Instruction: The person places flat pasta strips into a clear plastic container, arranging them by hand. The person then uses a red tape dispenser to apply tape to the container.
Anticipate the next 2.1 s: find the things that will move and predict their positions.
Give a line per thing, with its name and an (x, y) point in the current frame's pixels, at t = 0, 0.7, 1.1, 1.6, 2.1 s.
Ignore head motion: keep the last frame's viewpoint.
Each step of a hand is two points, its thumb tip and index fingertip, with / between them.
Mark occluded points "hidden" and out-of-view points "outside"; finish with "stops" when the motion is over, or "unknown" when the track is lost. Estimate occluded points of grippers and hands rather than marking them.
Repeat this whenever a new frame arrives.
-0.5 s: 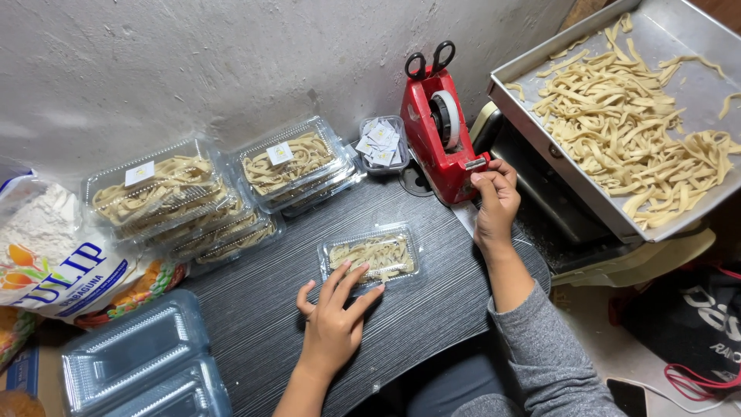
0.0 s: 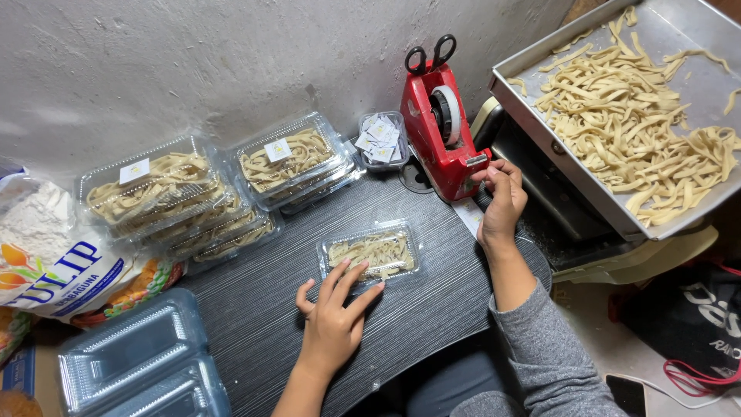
right hand: (492, 171)/(477, 175) (479, 177)/(474, 178) (477, 171)/(478, 179) stops

